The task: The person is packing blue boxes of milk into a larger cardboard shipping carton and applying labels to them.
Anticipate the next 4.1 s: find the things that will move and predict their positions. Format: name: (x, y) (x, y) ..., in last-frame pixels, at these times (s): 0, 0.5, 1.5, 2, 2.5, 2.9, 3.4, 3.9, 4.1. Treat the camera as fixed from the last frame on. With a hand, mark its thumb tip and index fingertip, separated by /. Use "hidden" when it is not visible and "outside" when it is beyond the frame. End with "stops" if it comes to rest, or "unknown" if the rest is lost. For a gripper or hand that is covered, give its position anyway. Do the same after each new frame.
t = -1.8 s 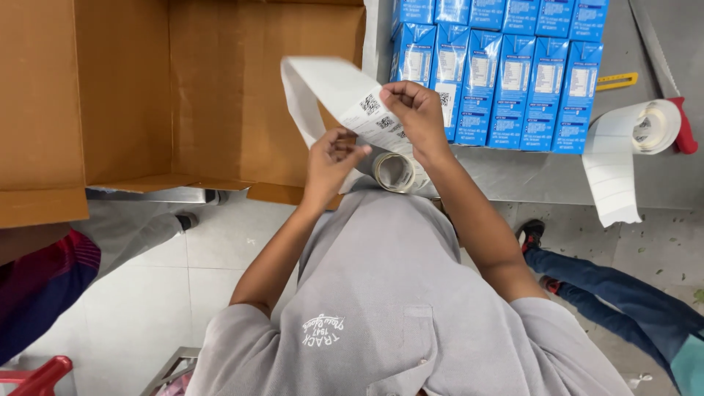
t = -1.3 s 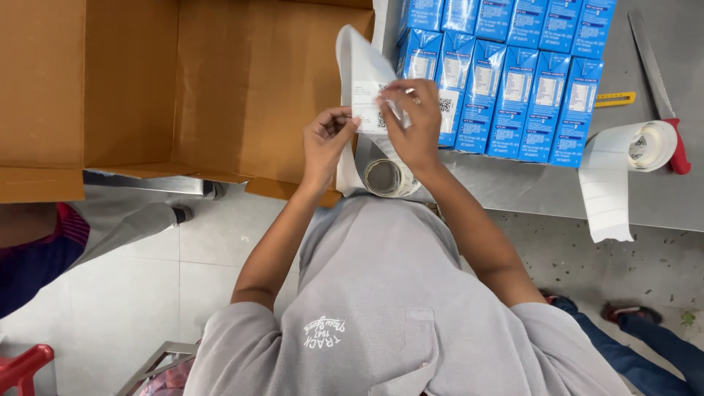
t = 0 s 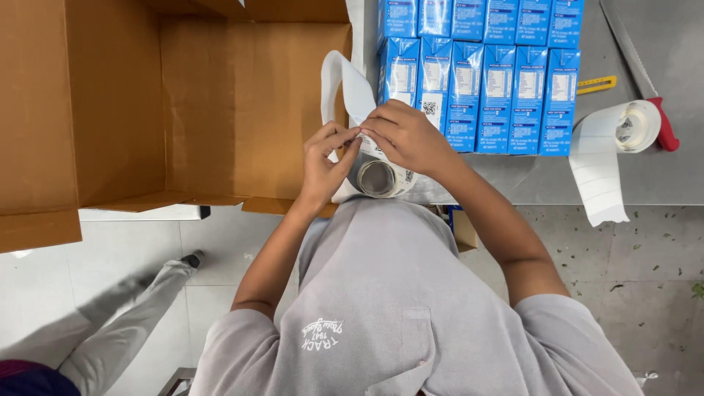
white QR code sticker: (365, 128) (371, 116) (465, 95) (458, 111) (459, 115) stops
white QR code sticker: hidden (372, 143) (336, 95) (336, 95) (338, 95) (339, 95) (352, 96) (356, 95) (359, 96)
left hand: (359, 140)/(360, 129) (353, 138)/(353, 128) (464, 79)/(455, 89) (461, 96)/(457, 90) (408, 72)/(405, 50) (344, 116)/(328, 103) (352, 123)/(350, 121) stops
right hand: (365, 134)/(364, 128) (389, 109)/(387, 107) (490, 103)/(488, 104) (476, 127)/(476, 124) (463, 100)/(485, 91) (429, 145)/(463, 98) (360, 120)/(357, 111) (363, 126)/(360, 116) (365, 131)/(363, 118)

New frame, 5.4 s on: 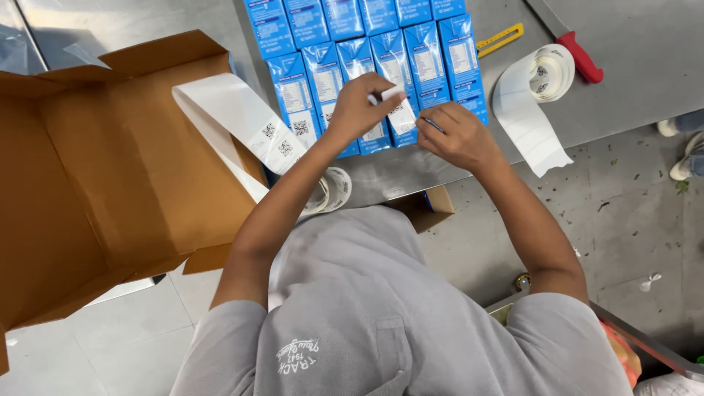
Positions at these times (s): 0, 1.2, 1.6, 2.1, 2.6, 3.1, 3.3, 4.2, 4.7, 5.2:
roll of QR labels with loose backing strip: (328, 189) (319, 185) (326, 184) (345, 179) (340, 177) (342, 180) (343, 182) (342, 181) (349, 178) (346, 175)
white QR code sticker: (263, 137) (260, 141) (265, 142) (265, 135) (266, 142) (244, 141) (245, 141) (236, 156) (249, 167) (295, 80)
white QR code sticker: (279, 154) (284, 150) (301, 148) hidden hidden hidden hidden hidden hidden (270, 142)
left hand: (402, 98)/(397, 95) (261, 148)/(224, 134) (269, 159)/(246, 140) (268, 152)/(266, 140) (275, 161)/(267, 151) (261, 160)/(258, 150) (260, 162)/(257, 152) (253, 161)/(252, 154) (260, 165)/(260, 156) (221, 169)/(204, 162)
right hand: (421, 131)/(419, 125) (381, 148)/(414, 94) (281, 167)/(285, 149) (276, 168)/(270, 151) (273, 161)/(268, 153) (262, 164)/(251, 154) (259, 165)/(250, 156) (252, 166)/(247, 159) (269, 168)/(264, 159) (321, 54)/(316, 60)

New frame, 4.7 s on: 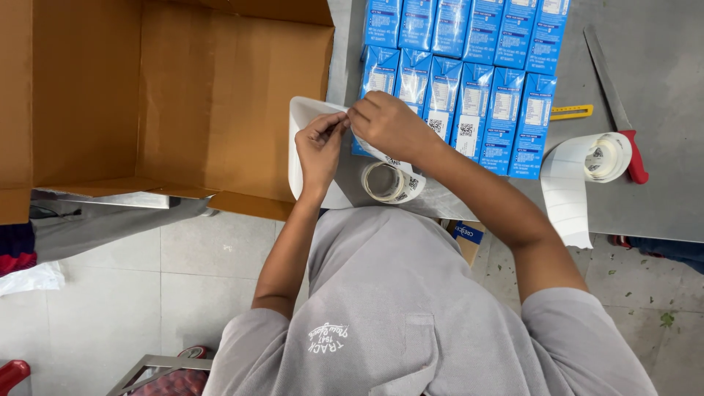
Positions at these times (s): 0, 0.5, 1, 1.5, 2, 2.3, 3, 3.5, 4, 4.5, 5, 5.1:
roll of QR labels with loose backing strip: (385, 178) (382, 175) (373, 185) (373, 185) (373, 185) (376, 177) (385, 175) (382, 175) (386, 178) (406, 188) stops
white QR code sticker: (350, 114) (418, 52) (462, 92) (516, 126) (522, 130) (528, 127) (513, 138) stops
white QR code sticker: hidden (330, 119) (321, 135) (321, 135) (321, 135) (332, 132) (367, 124) (375, 129) (410, 103) (509, 106) (547, 131) (547, 132)
white QR code sticker: hidden (345, 136) (337, 148) (337, 148) (337, 148) hidden hidden hidden (396, 146) (389, 139) hidden hidden
left hand: (344, 123)/(346, 115) (313, 113)/(301, 101) (462, 73)/(455, 90) (523, 115)/(519, 106) (515, 102)/(508, 86) (442, 108)/(430, 109) (374, 144)/(370, 140) (387, 146)/(388, 137) (381, 147)/(373, 135) (506, 87)/(503, 109) (551, 122)/(543, 117) (548, 124)/(541, 119)
right hand: (357, 125)/(356, 115) (441, 39)/(434, 44) (491, 101)/(493, 101) (530, 146)/(534, 140) (534, 151)/(531, 145) (535, 129)/(532, 121) (395, 150)/(393, 142) (397, 144)/(395, 133) (432, 107)/(430, 104) (548, 112)/(546, 113) (555, 151)/(556, 148) (553, 153)/(555, 148)

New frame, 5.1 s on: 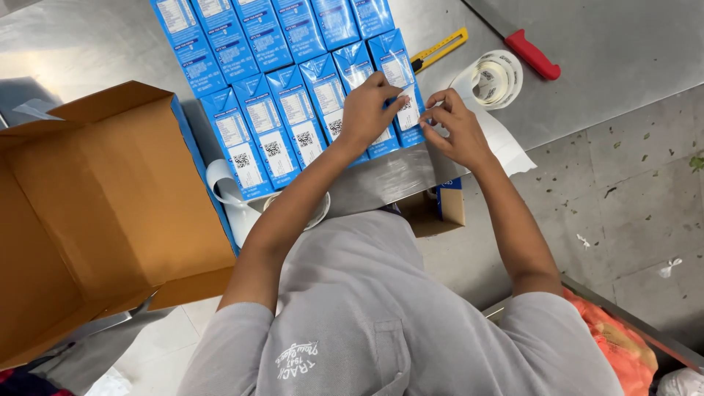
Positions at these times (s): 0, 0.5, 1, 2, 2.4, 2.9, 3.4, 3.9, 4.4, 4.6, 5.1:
roll of QR labels with loose backing strip: (316, 209) (316, 209) (299, 198) (271, 219) (267, 233) (264, 234) (260, 246) (260, 246) (260, 246) (260, 246) (269, 236)
white QR code sticker: (407, 111) (408, 113) (403, 145) stops
white QR code sticker: hidden hidden hidden (217, 186) (217, 194) (233, 157) (222, 119) (209, 84) (212, 80) (213, 76) (218, 78)
left hand: (408, 100)/(402, 95) (362, 92)/(354, 80) (229, 224)/(214, 215) (240, 206)/(236, 195) (241, 217)/(223, 202) (237, 216)/(220, 205) (205, 111)/(230, 121) (209, 68)/(201, 68) (204, 61)/(159, 43) (189, 87)/(159, 71) (241, 228)/(241, 211)
right hand: (424, 127)/(424, 122) (424, 137)/(414, 128) (365, 151)/(368, 148) (225, 183)/(227, 161) (231, 213)/(222, 209) (246, 139)/(245, 141) (238, 126)/(235, 123) (230, 102)/(228, 97) (240, 100)/(230, 94) (230, 97)/(213, 57) (268, 178)/(250, 162)

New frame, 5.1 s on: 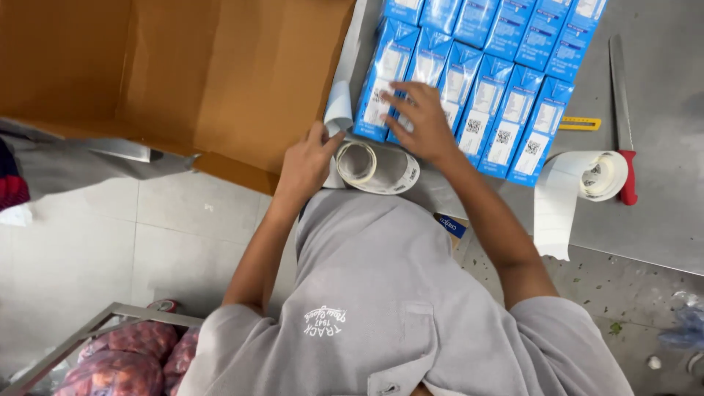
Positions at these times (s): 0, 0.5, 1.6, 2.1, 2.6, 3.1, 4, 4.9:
roll of QR labels with loose backing strip: (362, 164) (361, 177) (376, 185) (369, 180) (376, 174) (376, 174) (376, 174) (379, 190)
white QR code sticker: hidden (373, 141) (387, 123) (462, 68) (441, 52) (437, 31) hidden (442, 34)
white QR code sticker: hidden hidden hidden (363, 142) hidden hidden hidden (400, 132)
left hand: (329, 144)/(340, 130) (356, 118)/(350, 100) (374, 150)/(376, 140) (361, 129)/(344, 105) (448, 30)/(440, 44) (445, 20)/(443, 5) (358, 131)/(355, 112) (386, 155)/(384, 148)
right hand: (384, 115)/(382, 91) (381, 140)/(378, 132) (382, 149)/(386, 141) (487, 65)/(480, 69) (454, 73)/(457, 71) (446, 51)/(451, 47) (400, 161)/(412, 129) (404, 150)/(409, 141)

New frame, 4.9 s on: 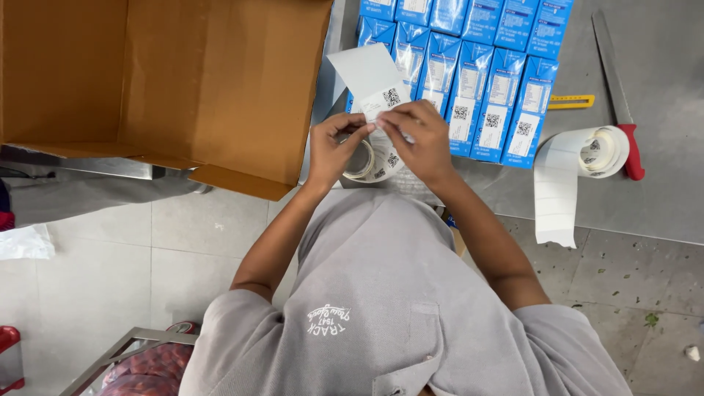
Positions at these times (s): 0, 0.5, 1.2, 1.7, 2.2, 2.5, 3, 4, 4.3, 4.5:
white QR code sticker: (382, 102) (378, 100) (377, 96) (450, 39) (444, 42) (452, 4) outside (438, 14) stops
left hand: (370, 128)/(368, 122) (368, 130)/(369, 123) (369, 128)/(371, 119) (358, 117)/(346, 89) (441, 28)/(435, 41) outside outside (358, 147)/(352, 130) (357, 136)/(355, 135) (356, 135)/(357, 133)
right hand: (387, 119)/(390, 108) (381, 132)/(378, 119) (379, 130)/(378, 118) (464, 39)/(458, 43) (452, 67)/(453, 64) (451, 41)/(453, 38) (444, 38)/(444, 23) (380, 108)/(374, 111) (374, 125)/(378, 114) (367, 142)/(365, 134)

